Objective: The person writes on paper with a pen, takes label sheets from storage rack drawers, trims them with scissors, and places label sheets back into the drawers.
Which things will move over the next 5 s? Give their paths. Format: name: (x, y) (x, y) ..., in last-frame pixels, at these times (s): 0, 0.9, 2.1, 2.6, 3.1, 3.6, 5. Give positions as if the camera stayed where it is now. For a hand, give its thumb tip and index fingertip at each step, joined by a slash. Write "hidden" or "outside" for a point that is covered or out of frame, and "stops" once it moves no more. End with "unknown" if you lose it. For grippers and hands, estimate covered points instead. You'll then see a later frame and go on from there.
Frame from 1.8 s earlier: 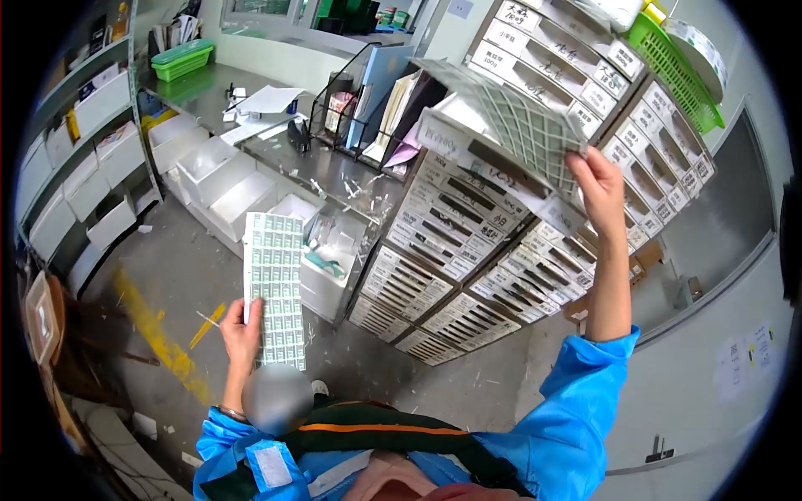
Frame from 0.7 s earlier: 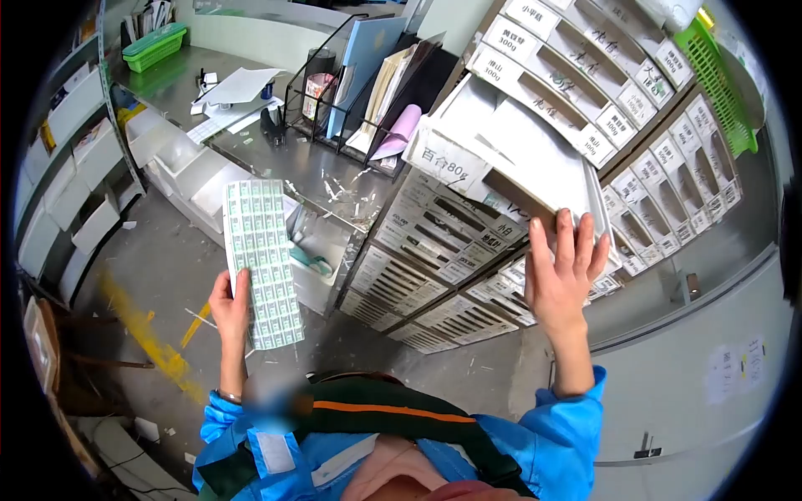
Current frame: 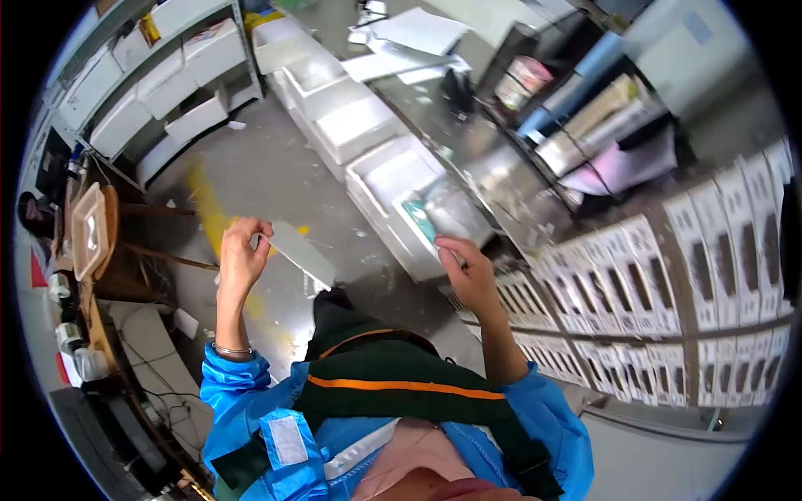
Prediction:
narrow green-printed label sheet: (301, 254) (299, 20) (326, 30) stops
black corded pen: hidden outside outside (322, 4) (324, 13) (324, 11) (359, 7)
left hand: (261, 237)/(264, 231) (288, 9)/outside (298, 15)/(306, 8) stops
right hand: (447, 251)/(443, 240) (371, 57)/(370, 54) (322, 5)/(325, 6) (321, 15)/(324, 12) (321, 22)/(323, 18) (319, 18)/(321, 14) (342, 9)/(343, 12)

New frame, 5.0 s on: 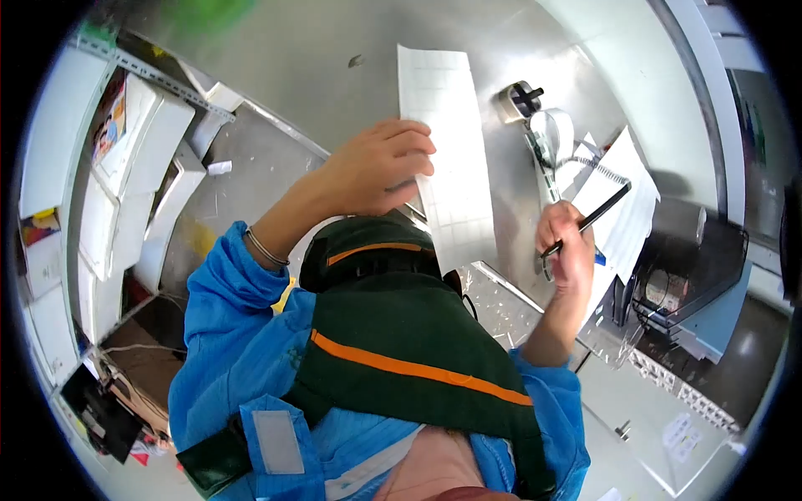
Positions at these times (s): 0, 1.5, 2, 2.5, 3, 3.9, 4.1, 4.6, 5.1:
narrow green-printed label sheet: (447, 157) (621, 279) (622, 277) (622, 277) (622, 277) (622, 277) (622, 277) (622, 277) (614, 284)
black corded pen: (586, 219) (538, 177) (540, 164) (577, 66) (569, 60) outside stops
black pen holder base: (518, 101) (527, 104) (504, 79) (506, 83) (509, 86) (504, 22) stops
wide white-backed label sheet: (623, 200) (623, 200) (623, 200) (623, 200) (623, 200) (623, 200) (613, 196) (487, 87) (497, 78)
larger blue and white label roll: hidden hidden (606, 253) (606, 253) (606, 253) (606, 253) (606, 253) (617, 192) (610, 192)
left hand: (410, 185)/(425, 171) (525, 122)/(555, 88) (497, 98)/(521, 59) (500, 99)/(516, 64) (502, 100)/(518, 65) (594, 149)/(615, 115) (594, 152)/(599, 124) (397, 84)/(391, 71) (396, 87)/(393, 65)
right hand: (547, 211)/(554, 228) (628, 308)/(637, 296) (556, 161)/(549, 170) (554, 61)/(554, 65) (538, 66)/(541, 70) (602, 281)/(629, 276) (597, 256)/(620, 251) (611, 202)/(638, 200) (607, 296)/(628, 300)

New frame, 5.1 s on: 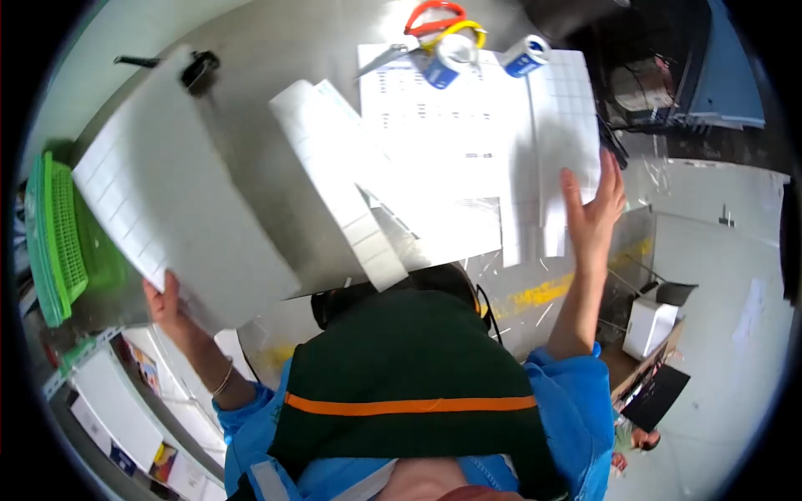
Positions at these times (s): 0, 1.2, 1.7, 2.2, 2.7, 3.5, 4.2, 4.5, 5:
narrow green-printed label sheet: (565, 144) (531, 165) (393, 149) (169, 240) (175, 269) (173, 263) (148, 288) (165, 266) (197, 258)
wide white-backed label sheet: (182, 194) (282, 142) (321, 195) (112, 196) hidden hidden hidden hidden hidden
larger blue and white label roll: (449, 61) (449, 61) (449, 61) (449, 61) (471, 77) (242, 295) (212, 300) (215, 283) (229, 269)
smaller blue and white label roll: (525, 56) (525, 56) (525, 56) (525, 56) (525, 56) (526, 64) (211, 237) (218, 219) (241, 204)
long folded label strip: (345, 175) (345, 175) (345, 175) (345, 175) (345, 175) (345, 175) (326, 162) (323, 183) (324, 204)
left hand: (171, 273)/(161, 254) (306, 226)/(286, 199) (293, 218)/(297, 200) (186, 264)/(186, 235) (170, 283)/(185, 255) (199, 270)/(219, 215) (179, 260)/(178, 255) (189, 245)/(186, 233) (202, 244)/(209, 217)
right hand: (556, 180)/(593, 157) (555, 221)/(566, 215) (454, 223)/(458, 213) (469, 169)/(478, 142) (444, 91)/(456, 73) (508, 62)/(531, 44) (330, 243)/(342, 160) (347, 234)/(341, 165) (328, 261)/(344, 192)

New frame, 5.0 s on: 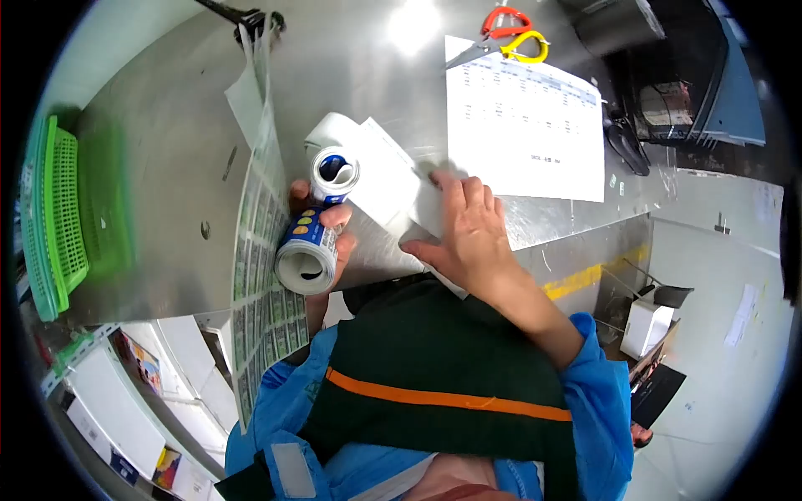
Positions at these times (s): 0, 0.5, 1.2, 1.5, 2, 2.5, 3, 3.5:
narrow green-printed label sheet: (261, 238) (241, 192) (503, 160) (645, 302) (664, 309) (692, 284) (710, 224) (713, 150)
wide white-backed label sheet: hidden hidden hidden (662, 265) (674, 315) (700, 290) (716, 213) (717, 152)
larger blue and white label roll: (308, 250) (297, 250) (493, 303) hidden hidden hidden hidden hidden
smaller blue and white label roll: (335, 174) (321, 178) (520, 244) hidden hidden hidden hidden hidden
long folded label strip: (395, 188) (378, 185) (640, 292) (652, 371) (662, 310) (691, 287) (705, 232) (721, 169)
left hand: (278, 219)/(296, 184) (275, 213)/(287, 185) (511, 239)/(528, 271) (643, 303)/(636, 301) (656, 311)/(650, 310) (686, 286)/(685, 284) (707, 228)/(705, 225) (713, 154)/(711, 152)
right hand: (418, 245)/(444, 174) (424, 242)/(433, 192) (652, 298)/(651, 280) (658, 372)/(662, 361) (669, 323)/(667, 317) (692, 300)/(692, 296) (712, 230)/(707, 226) (726, 167)/(721, 158)

